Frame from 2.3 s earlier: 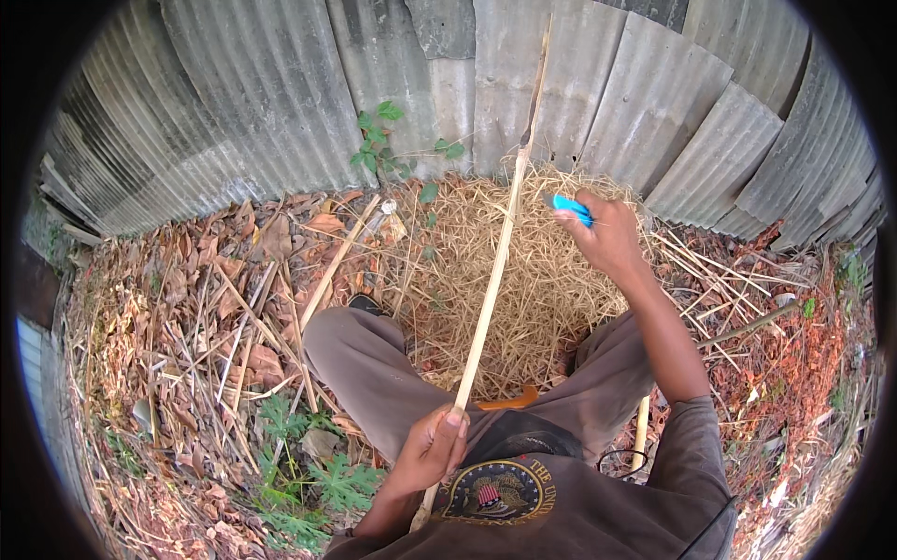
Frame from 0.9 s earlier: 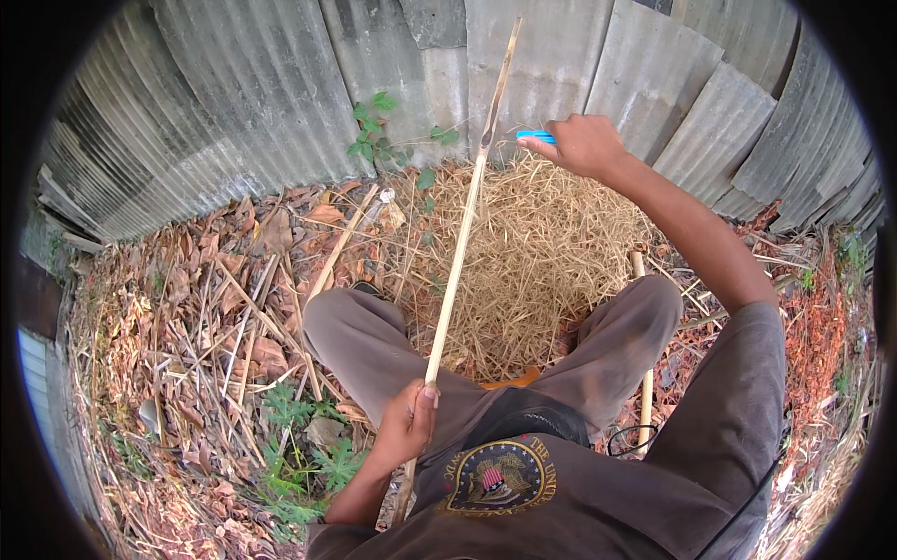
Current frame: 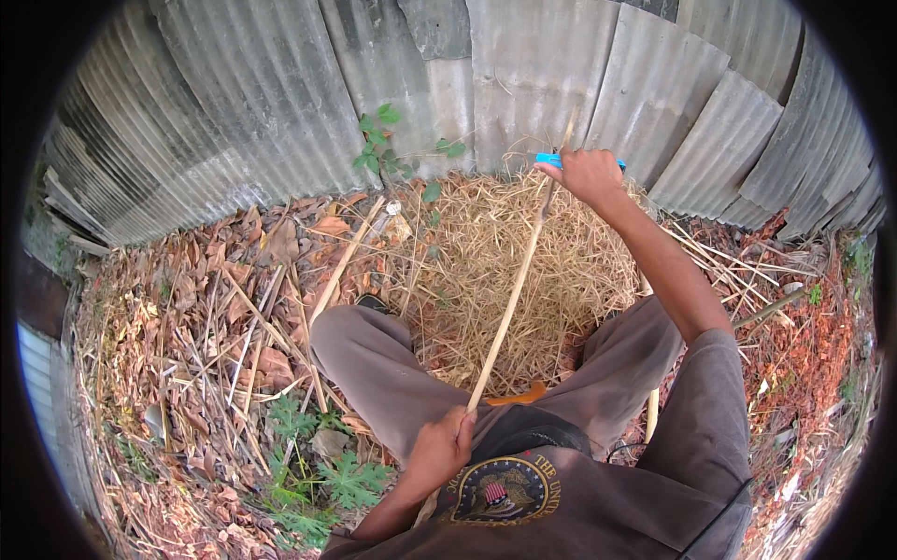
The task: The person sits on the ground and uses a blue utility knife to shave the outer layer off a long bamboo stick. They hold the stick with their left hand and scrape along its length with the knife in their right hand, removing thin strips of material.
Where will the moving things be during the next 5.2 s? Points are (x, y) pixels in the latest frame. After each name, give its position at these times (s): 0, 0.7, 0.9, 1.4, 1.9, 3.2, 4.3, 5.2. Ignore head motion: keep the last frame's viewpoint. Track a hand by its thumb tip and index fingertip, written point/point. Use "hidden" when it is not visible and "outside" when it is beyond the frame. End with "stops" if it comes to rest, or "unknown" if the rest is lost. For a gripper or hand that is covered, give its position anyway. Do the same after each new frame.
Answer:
long pale bamboo stick: (516, 291) (474, 282) (466, 282) (501, 317) (492, 307) (491, 277) (514, 287) (505, 292)
blue utility knife: (556, 161) (495, 310) (489, 309) (546, 225) (523, 274) (543, 277) (557, 200) (535, 273)
left hand: (468, 413)/(464, 425) (444, 391)/(459, 411) (439, 389)/(455, 410) (466, 414)/(477, 435) (456, 405)/(472, 426) (464, 395)/(470, 411) (478, 408)/(484, 422) (474, 406)/(480, 383)
right hand: (535, 171)/(570, 171) (475, 325)/(520, 311) (470, 327)/(516, 313) (524, 230)/(560, 239) (497, 290)/(535, 288) (519, 293)/(562, 284) (535, 202)/(567, 214) (512, 283)/(551, 279)

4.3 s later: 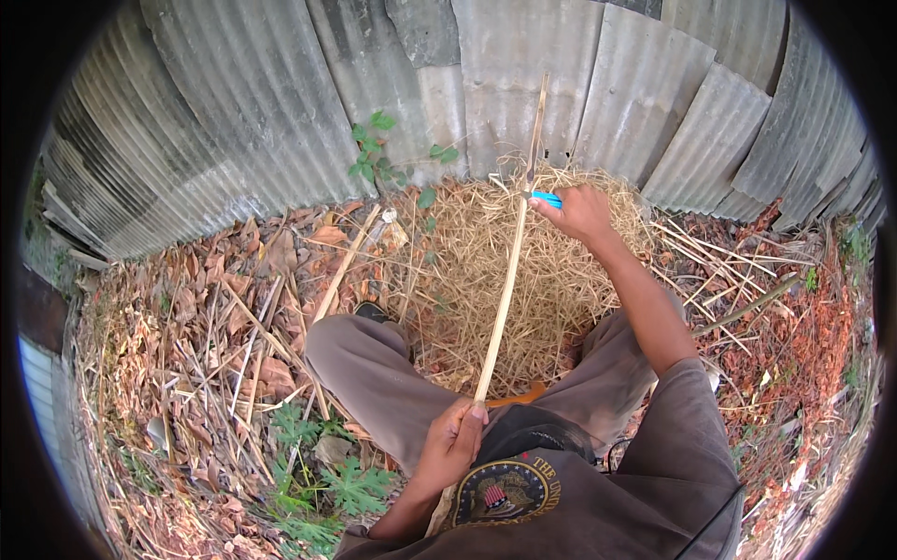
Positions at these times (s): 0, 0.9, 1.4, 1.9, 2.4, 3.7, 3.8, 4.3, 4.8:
long pale bamboo stick: (509, 286) (500, 291) (512, 280) (466, 282) (507, 281) (485, 283) (486, 278) (499, 286) (468, 277)
blue utility knife: (549, 200) (529, 272) (551, 194) (577, 188) (543, 222) (554, 173) (545, 212) (533, 203) (580, 179)
left hand: (477, 406)/(484, 420) (473, 404)/(479, 382) (484, 411)/(488, 388) (447, 401)/(457, 383) (468, 410)/(488, 391) (458, 408)/(467, 394) (456, 403)/(469, 386) (472, 417)/(489, 399) (448, 393)/(464, 377)
right hand: (527, 203)/(560, 214) (507, 282)/(546, 278) (528, 201)/(562, 206) (553, 193)/(590, 215) (517, 234)/(550, 246) (531, 184)/(577, 194) (522, 215)/(562, 233) (517, 207)/(550, 217) (571, 185)/(591, 218)

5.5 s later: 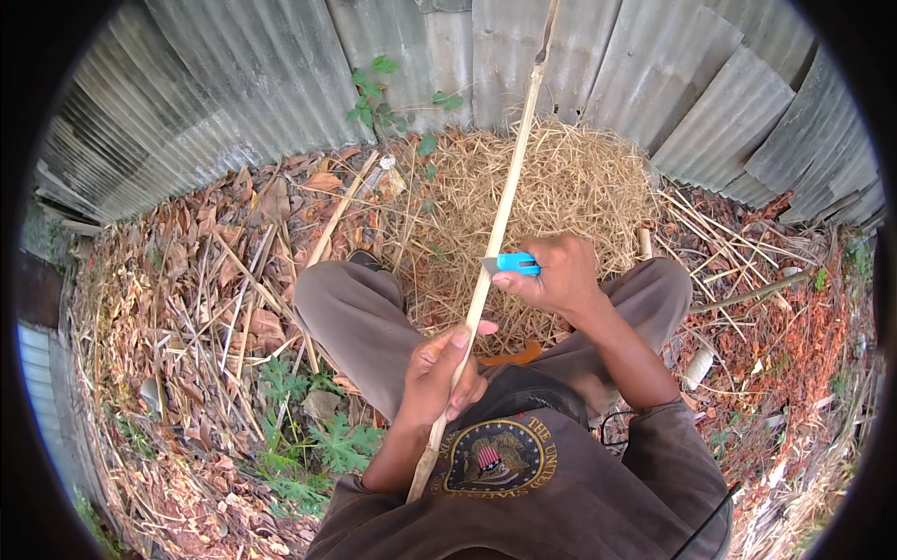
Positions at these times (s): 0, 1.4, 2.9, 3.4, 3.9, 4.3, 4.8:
long pale bamboo stick: (505, 210) (510, 222) (510, 232) (501, 236) (501, 240) (522, 243) (487, 248)
blue utility knife: (520, 263) (551, 164) (533, 251) (504, 305) (524, 245) (537, 260) (629, 131)
left hand: (457, 331)/(489, 330) (459, 360)/(482, 369) (469, 357)/(478, 343) (464, 370)/(472, 360) (466, 371)/(471, 361) (477, 375)/(480, 359) (449, 378)/(460, 361)
right hand: (487, 292)/(537, 276) (528, 174)/(565, 186) (505, 275)/(550, 269) (487, 306)/(536, 293) (508, 253)/(554, 258) (523, 254)/(564, 260) (599, 136)/(637, 158)

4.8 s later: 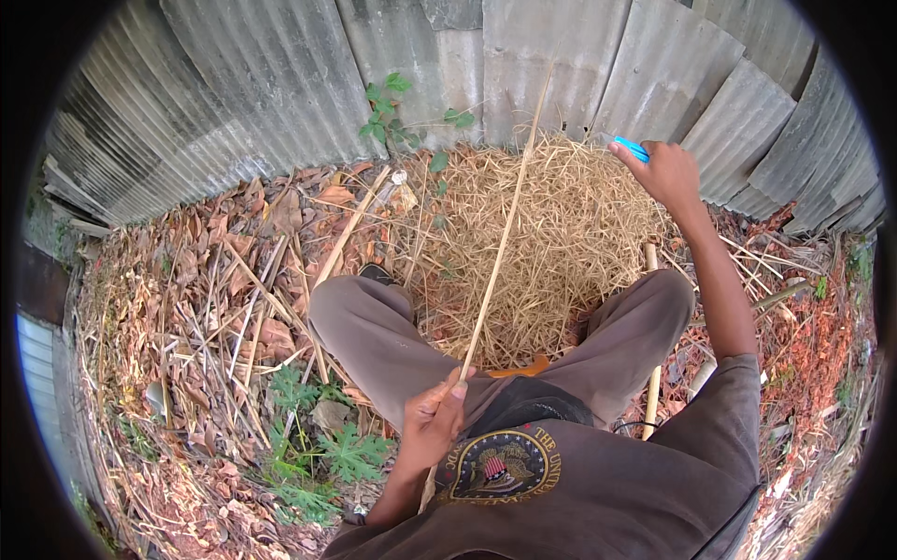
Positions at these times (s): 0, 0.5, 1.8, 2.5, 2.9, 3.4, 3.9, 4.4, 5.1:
long pale bamboo stick: (498, 263) (500, 238) (477, 209) (486, 239) (492, 238) (487, 240) (502, 247) (514, 259) (528, 264)
blue utility knife: (632, 148) (515, 288) (496, 254) (529, 292) (505, 318) (513, 270) (516, 301) (547, 235) (575, 175)
left hand: (461, 388)/(471, 372) (458, 367)/(480, 352) (447, 361)/(465, 349) (451, 365)/(471, 355) (456, 372)/(474, 360) (454, 370)/(471, 356) (467, 373)/(483, 360) (471, 381)/(483, 366) (483, 390)/(492, 375)
right hand: (604, 154)/(641, 174) (487, 317)/(537, 302) (479, 271)/(526, 243) (505, 306)/(552, 289) (485, 331)/(536, 306) (490, 296)/(537, 273) (502, 310)/(547, 295) (517, 257)/(558, 255) (555, 177)/(590, 189)

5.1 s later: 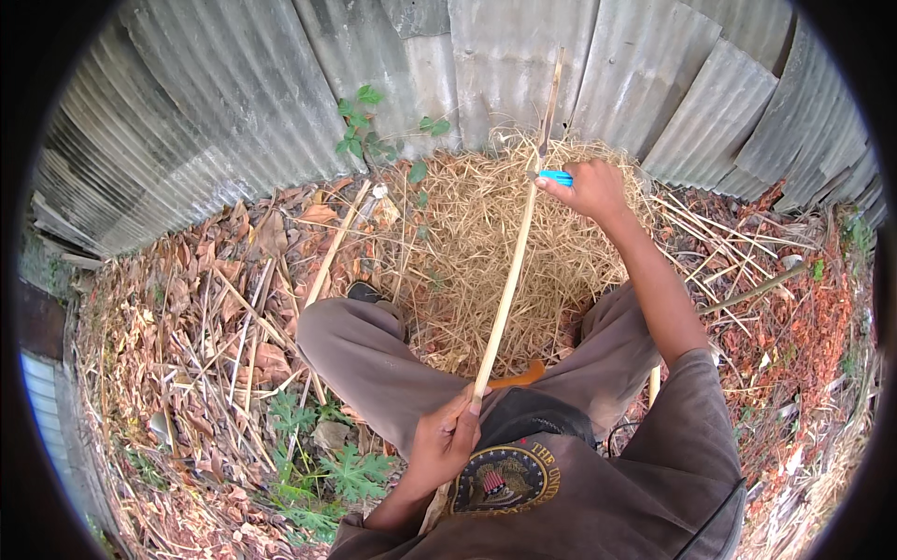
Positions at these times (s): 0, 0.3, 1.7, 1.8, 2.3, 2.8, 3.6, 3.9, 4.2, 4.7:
long pale bamboo stick: (513, 277) (498, 296) (499, 290) (505, 285) (507, 286) (507, 273) (261, 110) (174, 57) (173, 99) (296, 229)
blue utility knife: (558, 178) (610, 176) (539, 251) (550, 226) (553, 196) (564, 165) (562, 259) (561, 293) (538, 310) (594, 265)
left hand: (474, 409)/(484, 392) (466, 403)/(469, 390) (467, 416)/(475, 398) (466, 415)/(474, 397) (470, 418)/(479, 399) (459, 410)/(462, 400) (259, 152)/(293, 119) (207, 48)/(232, 49) (201, 86)/(228, 93) (288, 219)/(303, 212)
right hand: (536, 182)/(574, 191) (588, 175)/(619, 198) (515, 264)/(558, 270) (519, 251)/(560, 261) (530, 199)/(567, 216) (552, 171)/(590, 160) (566, 261)/(561, 285) (566, 293)/(548, 312) (547, 318)/(527, 330) (584, 231)/(549, 228)

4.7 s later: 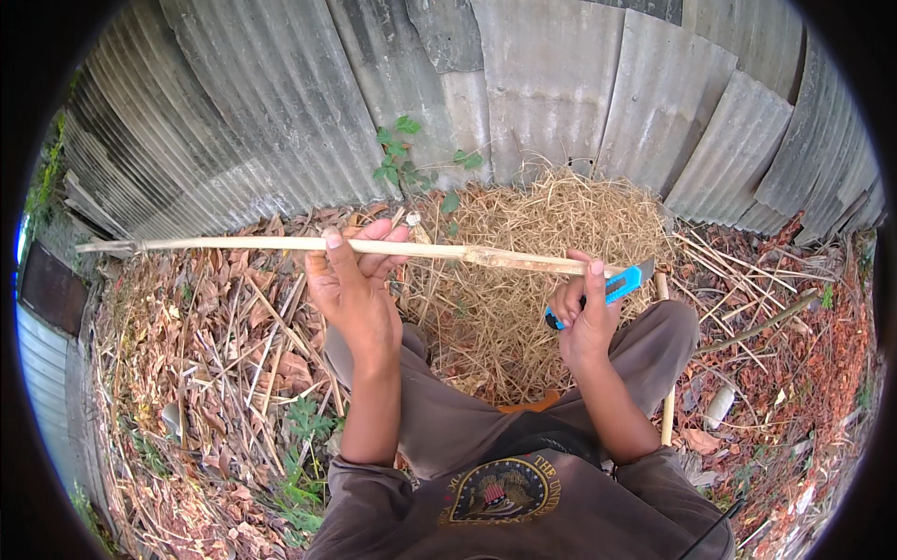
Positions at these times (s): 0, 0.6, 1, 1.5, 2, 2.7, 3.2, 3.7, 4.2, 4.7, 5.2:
long pale bamboo stick: (336, 245) (476, 314) (499, 270) (449, 223) (460, 178) (592, 178) (556, 205) (551, 219) (546, 228) (558, 260) (584, 281)
blue utility knife: (603, 294) (613, 194) (612, 160) (546, 234) (483, 301) (621, 203) (563, 253) (589, 215) (553, 267) (610, 196) (671, 172)
left hand: (330, 235)/(343, 230) (453, 361)/(447, 339) (542, 240)/(550, 248) (474, 96)/(490, 106) outside (540, 248)/(565, 262) (525, 290)/(521, 259) (523, 315)/(513, 289) (508, 339)/(502, 307) (502, 399)/(492, 362) (470, 455)/(472, 439)
right hand: (594, 262)/(564, 259) (607, 168)/(581, 193) (608, 136)/(586, 159) (528, 222)/(523, 255) (446, 328)/(439, 326) (586, 189)/(578, 199) (543, 266)/(580, 256) (559, 230)/(594, 235) (542, 257)/(578, 255) (575, 210)/(601, 228) (658, 155)/(666, 192)

